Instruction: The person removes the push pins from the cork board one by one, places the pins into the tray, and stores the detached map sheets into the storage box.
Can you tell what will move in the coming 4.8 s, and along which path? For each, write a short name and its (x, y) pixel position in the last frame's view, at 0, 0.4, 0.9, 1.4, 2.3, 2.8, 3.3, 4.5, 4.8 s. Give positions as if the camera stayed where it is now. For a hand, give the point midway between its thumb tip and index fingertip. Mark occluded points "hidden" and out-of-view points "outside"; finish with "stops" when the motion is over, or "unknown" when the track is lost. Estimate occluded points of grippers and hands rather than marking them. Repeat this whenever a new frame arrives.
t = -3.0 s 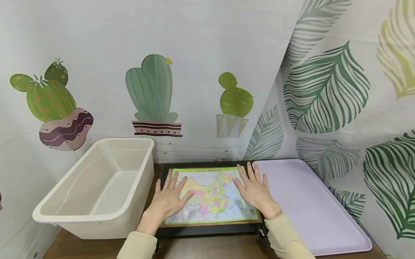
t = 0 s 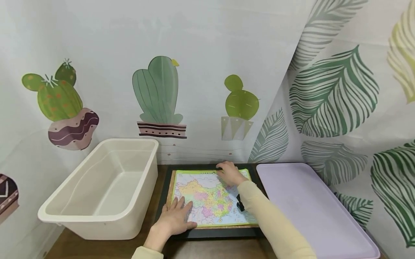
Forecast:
small push pin: (216, 170) (215, 171) (215, 171) (214, 171) (214, 171) (214, 171) (214, 171) (230, 172) (243, 177)
right hand: (217, 170) (215, 171) (216, 173) (215, 173) (215, 172) (215, 172) (215, 172) (232, 174) (245, 178)

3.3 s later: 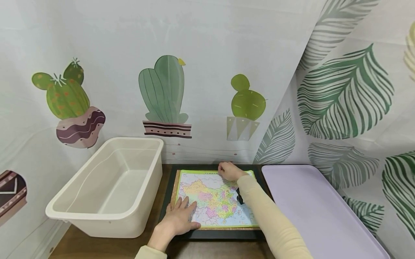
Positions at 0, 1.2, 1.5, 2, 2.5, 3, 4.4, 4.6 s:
small push pin: (219, 171) (235, 173) (248, 178) (274, 182) (290, 185) (297, 189) (300, 196) (299, 196)
right hand: (220, 173) (237, 175) (250, 180) (277, 184) (292, 186) (300, 190) (302, 196) (302, 196)

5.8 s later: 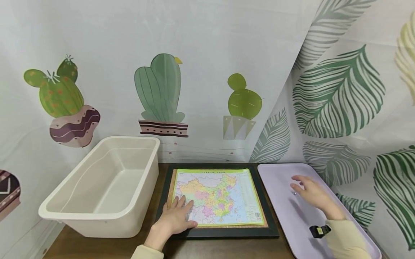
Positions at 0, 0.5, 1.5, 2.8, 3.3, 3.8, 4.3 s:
right hand: (293, 182) (274, 179) (259, 178) (254, 182) (254, 182) (254, 181) (256, 177)

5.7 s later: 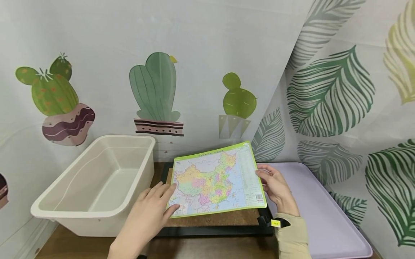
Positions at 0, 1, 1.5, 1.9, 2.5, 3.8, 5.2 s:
green-bordered map sheet: (215, 181) (212, 176) (209, 172) (207, 169) (193, 167) (148, 167) (132, 177)
left hand: (177, 197) (122, 205) (95, 205) (93, 212) (91, 219) stops
right hand: (256, 170) (259, 167) (257, 166) (255, 165) (243, 165) (195, 153) (157, 153)

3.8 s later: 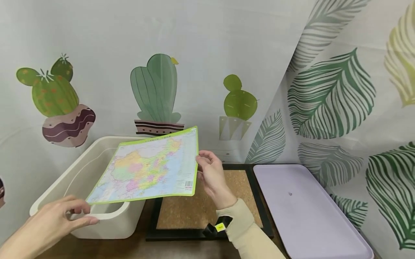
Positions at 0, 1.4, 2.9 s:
green-bordered map sheet: (149, 168) (132, 179) (122, 189)
right hand: (196, 154) (158, 155) (149, 163)

